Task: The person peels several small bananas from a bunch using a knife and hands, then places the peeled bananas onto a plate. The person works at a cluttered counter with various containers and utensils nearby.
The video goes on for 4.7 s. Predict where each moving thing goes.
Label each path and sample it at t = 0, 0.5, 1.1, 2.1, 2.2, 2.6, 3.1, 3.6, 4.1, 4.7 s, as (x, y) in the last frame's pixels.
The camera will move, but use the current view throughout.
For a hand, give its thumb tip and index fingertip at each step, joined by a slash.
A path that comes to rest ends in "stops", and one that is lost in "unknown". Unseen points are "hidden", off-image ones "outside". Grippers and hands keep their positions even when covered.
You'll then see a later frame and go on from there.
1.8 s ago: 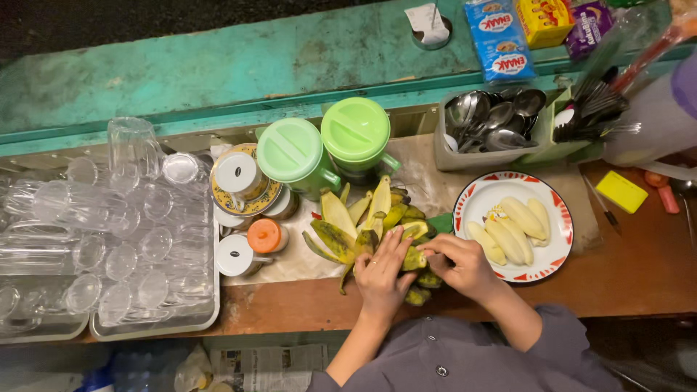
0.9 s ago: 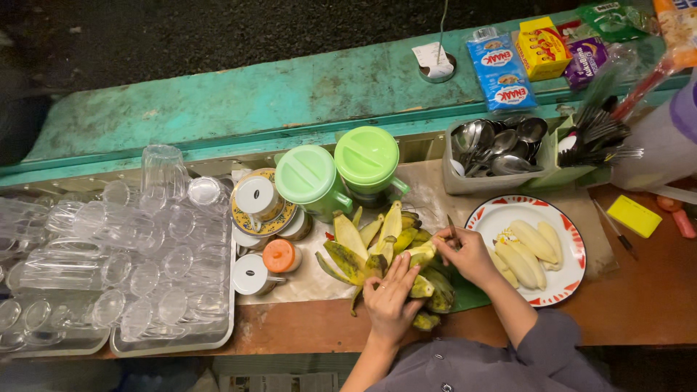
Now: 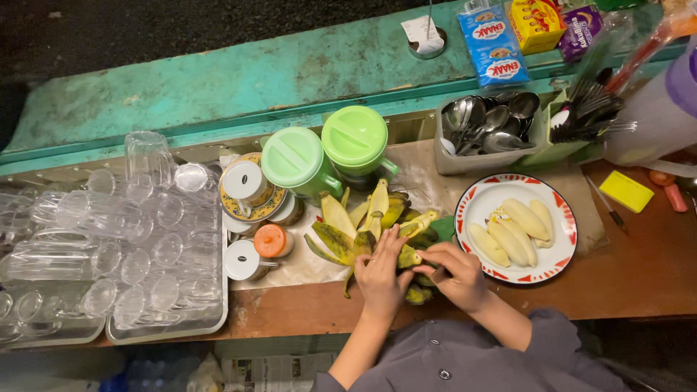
knife with green patterned handle: (456, 243) (447, 259) (436, 280) (410, 247) (410, 245) (405, 246) (407, 247) (410, 249) (415, 252) (415, 258)
left hand: (417, 259)/(408, 238) (419, 272)/(407, 240) (401, 250)/(390, 226) (395, 257)/(388, 226) (399, 256)/(378, 228) (388, 249)/(377, 238) (379, 252)/(377, 237) (363, 275)/(360, 277) (363, 276)/(354, 268) (394, 250)/(390, 246)
right hand: (417, 266)/(416, 253) (414, 262)/(414, 263) (420, 262)/(420, 263) (396, 250)/(391, 234) (393, 251)/(386, 231) (384, 255)/(378, 231) (384, 251)/(384, 226) (387, 249)/(394, 233) (383, 258)/(397, 245) (391, 259)/(396, 247)

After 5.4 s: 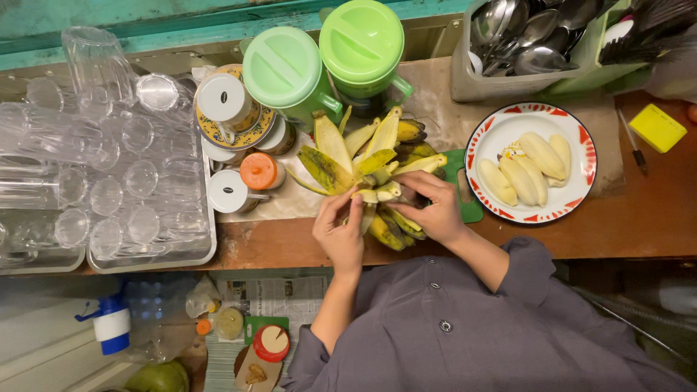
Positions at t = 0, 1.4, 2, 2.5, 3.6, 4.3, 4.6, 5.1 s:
bunch of small bananas: (372, 174) (370, 170) (375, 170) (370, 172) (375, 178) (375, 179) (370, 183) (403, 176)
knife with green patterned handle: (417, 197) (434, 203) hidden hidden (525, 156) (495, 174) (472, 192) (486, 198)
small peeled banana: hidden hidden (411, 191) (391, 183) (500, 173) (497, 139) stops
left hand: (359, 195)/(353, 186) (426, 204)/(417, 187) (408, 183)/(404, 180) (336, 162)/(340, 158) (382, 205)/(379, 193) (410, 252)/(406, 238) (387, 246)/(381, 217) (425, 219)/(409, 186)
right hand: (386, 201)/(392, 180) (402, 207)/(413, 192) (398, 205)/(406, 187) (392, 197)/(395, 178) (495, 151)/(515, 152) (472, 173)/(469, 166) (447, 200)/(439, 191) (464, 200)/(454, 189)

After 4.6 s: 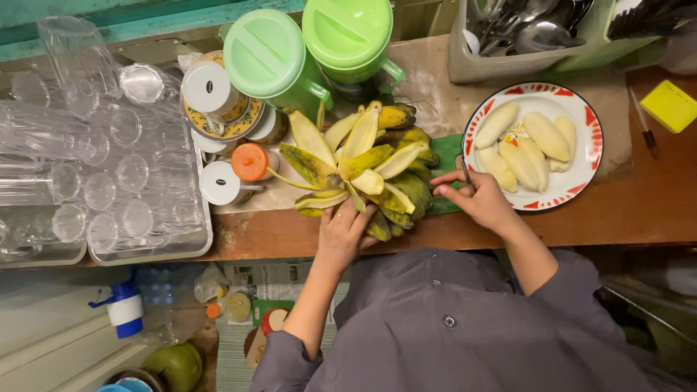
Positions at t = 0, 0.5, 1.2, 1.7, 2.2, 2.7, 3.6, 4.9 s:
bunch of small bananas: (363, 172) (395, 165) (392, 166) (381, 168) (385, 163) (379, 163) (379, 165) (375, 169)
knife with green patterned handle: (468, 180) (483, 186) (467, 194) (449, 179) (442, 179) (429, 184) (429, 186) hidden
left hand: (381, 236)/(375, 207) (416, 211)/(399, 177) (417, 189)/(400, 163) (411, 197)/(397, 163) (420, 191)/(403, 160) (423, 198)/(402, 164) (418, 200)/(391, 161) (410, 202)/(400, 180)
right hand: (442, 189)/(435, 179) (461, 188)/(450, 176) (455, 203)/(428, 158) (425, 199)/(401, 157) (413, 199)/(409, 159) (403, 197)/(404, 162) (412, 177)/(403, 170) (397, 156)/(400, 160)

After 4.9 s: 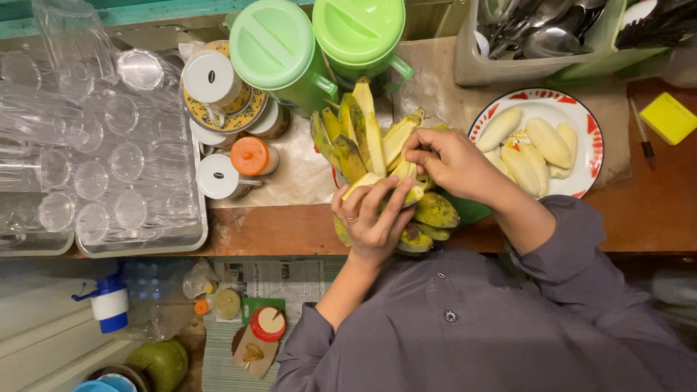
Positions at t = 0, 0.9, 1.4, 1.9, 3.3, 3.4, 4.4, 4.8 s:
bunch of small bananas: (383, 169) (386, 162) (397, 161) stops
knife with green patterned handle: hidden (464, 123) (458, 187) (436, 191) (452, 208) (434, 199) (414, 201) (417, 218)
left hand: (417, 204)/(408, 181) (406, 197)/(380, 180) (415, 185)/(398, 161) (398, 184)/(386, 160) (369, 176)/(359, 151) (380, 174)/(369, 150) (390, 180)/(379, 165) (372, 175)/(367, 163)
right hand: (404, 157)/(407, 161) (428, 137)/(426, 124) (416, 179)/(417, 171) (401, 178)/(400, 173) (406, 208)/(403, 202) (400, 187)/(399, 176) (398, 181)/(398, 177) (398, 209)/(388, 193)

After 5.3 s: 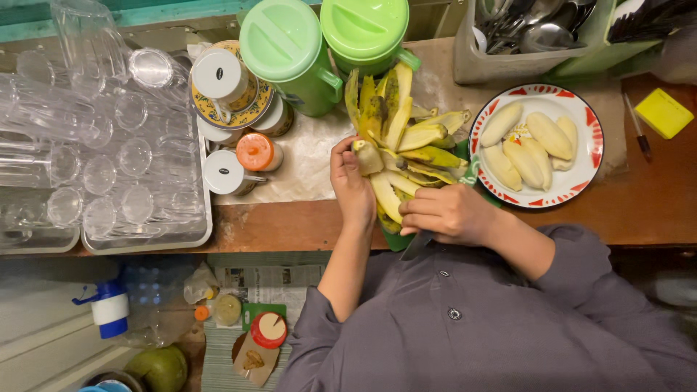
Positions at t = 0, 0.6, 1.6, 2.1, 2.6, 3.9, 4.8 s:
bunch of small bananas: (405, 150) (390, 147) (386, 155) (382, 154) stops
knife with green patterned handle: (438, 216) (400, 179) (380, 189) (375, 194) hidden (584, 129) (450, 219)
slender peeled banana: (368, 158) hidden hidden hidden (378, 192) (531, 132) (532, 128)
left hand: (345, 152)/(355, 139) (367, 185)/(364, 150) (300, 178)/(310, 170) (296, 177)/(294, 162) (320, 178)/(325, 169) (373, 175)/(374, 149) (384, 233)/(379, 219)
right hand: (401, 226)/(398, 218) (381, 164)/(366, 157) (371, 196)/(359, 173) (385, 198)/(357, 177) (378, 201)/(376, 174) (553, 119)/(560, 110) (424, 225)/(415, 223)

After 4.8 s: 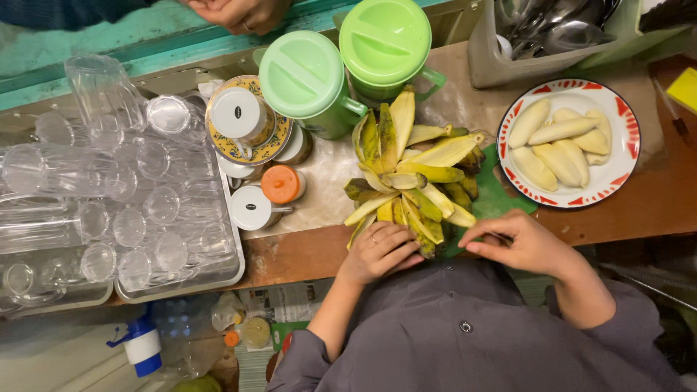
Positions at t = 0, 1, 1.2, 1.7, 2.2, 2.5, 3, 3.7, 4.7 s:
bunch of small bananas: (412, 180) (420, 178) (428, 186) (414, 163) (411, 153) (421, 164) (392, 173) (393, 171) (389, 175)
knife with green patterned handle: (495, 238) (499, 234) (541, 228) (517, 193) (502, 189) (540, 157) (450, 209) (443, 207) (414, 206)
left hand: (426, 259)/(421, 246) (436, 206)/(418, 179) (433, 192)/(416, 176) (367, 128)/(360, 147) (380, 122)/(374, 127) (391, 161)/(370, 150) (421, 209)/(404, 170) (423, 209)/(418, 173) (419, 205)/(406, 177)
right hand: (468, 247)/(458, 246) (497, 216)/(475, 220) (534, 207)/(514, 211) (495, 182)/(481, 167) (479, 186)/(471, 169) (550, 161)/(509, 152) (443, 219)/(425, 181) (431, 218)/(412, 183) (407, 211)/(404, 187)

